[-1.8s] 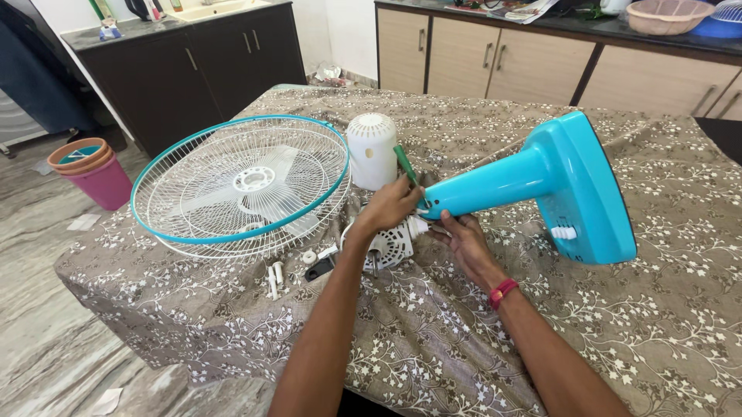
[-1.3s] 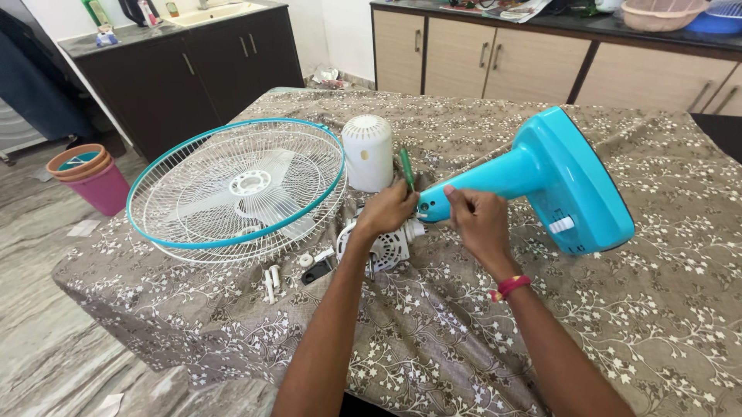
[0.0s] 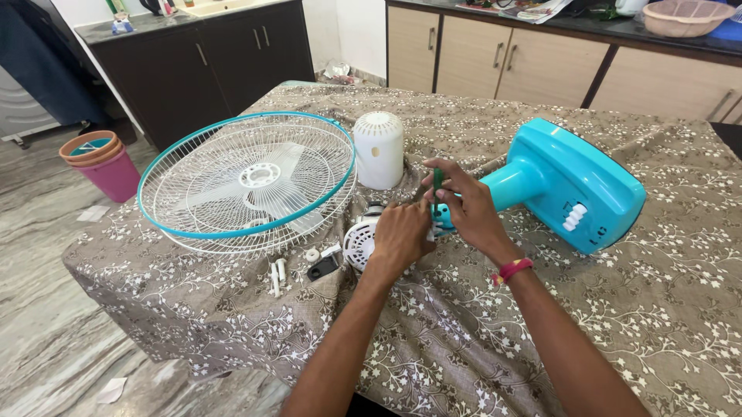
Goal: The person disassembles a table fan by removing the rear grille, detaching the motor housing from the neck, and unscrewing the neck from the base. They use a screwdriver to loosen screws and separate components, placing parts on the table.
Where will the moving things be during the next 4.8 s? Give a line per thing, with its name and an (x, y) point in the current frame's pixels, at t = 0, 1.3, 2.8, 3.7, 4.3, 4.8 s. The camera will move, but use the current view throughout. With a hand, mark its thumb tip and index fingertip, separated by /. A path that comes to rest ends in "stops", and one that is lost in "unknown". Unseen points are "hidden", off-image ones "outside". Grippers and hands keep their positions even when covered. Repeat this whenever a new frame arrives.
left hand: (428, 245)/(420, 215) (425, 244)/(422, 199) (421, 245)/(420, 214) stops
right hand: (441, 191)/(428, 162) (430, 193)/(428, 167) (443, 188)/(431, 153) (435, 190)/(431, 165) (438, 187)/(418, 160) (435, 188)/(432, 180)

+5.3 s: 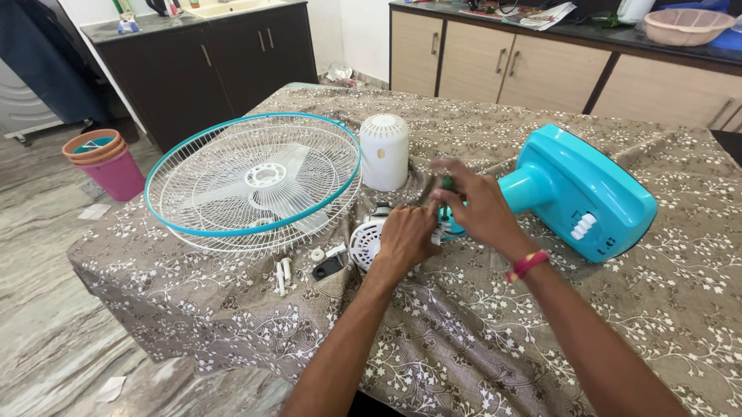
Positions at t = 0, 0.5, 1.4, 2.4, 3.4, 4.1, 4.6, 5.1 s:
green-handled screwdriver: (445, 190) (449, 190) (444, 194) (446, 205) (520, 250) stops
turquoise fan base with neck: (561, 191) (561, 191) (561, 191) (561, 191) (551, 193) (561, 207) stops
left hand: (433, 249)/(431, 197) (432, 250)/(424, 207) (426, 242)/(423, 228) (427, 242)/(422, 219) (439, 244)/(417, 231) (447, 248)/(417, 221) (428, 242)/(422, 210) (433, 244)/(426, 203)
right hand: (437, 195)/(435, 166) (443, 197)/(430, 191) (436, 201)/(422, 182) (434, 201)/(437, 193) (496, 208)/(501, 214) (505, 212)/(514, 219) (508, 216)/(521, 220) (509, 217)/(521, 220)

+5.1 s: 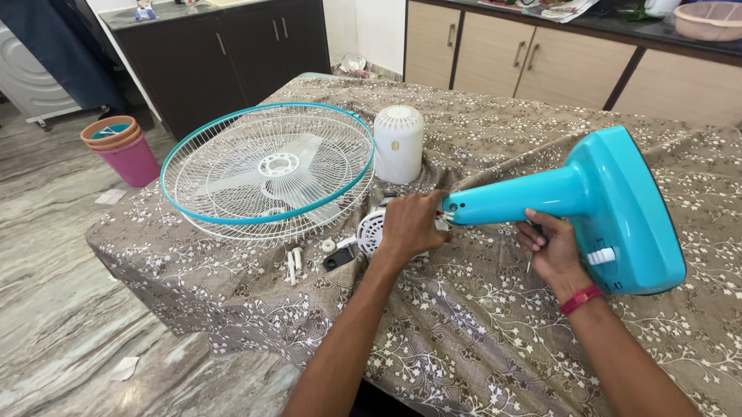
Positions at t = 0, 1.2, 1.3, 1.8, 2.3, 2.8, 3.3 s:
green-handled screwdriver: (533, 248) (508, 309) stops
left hand: (448, 238)/(443, 196) (449, 238)/(440, 212) (446, 238)/(440, 215) (448, 238)/(444, 204) (461, 235)/(448, 186) (324, 232)/(331, 226) (352, 260)/(343, 235)
right hand: (529, 213)/(541, 216) (497, 374)/(480, 349) (483, 360)/(466, 338) (476, 357)/(459, 331) (455, 277)/(451, 267) (455, 271)/(457, 269) (456, 270)/(457, 267)

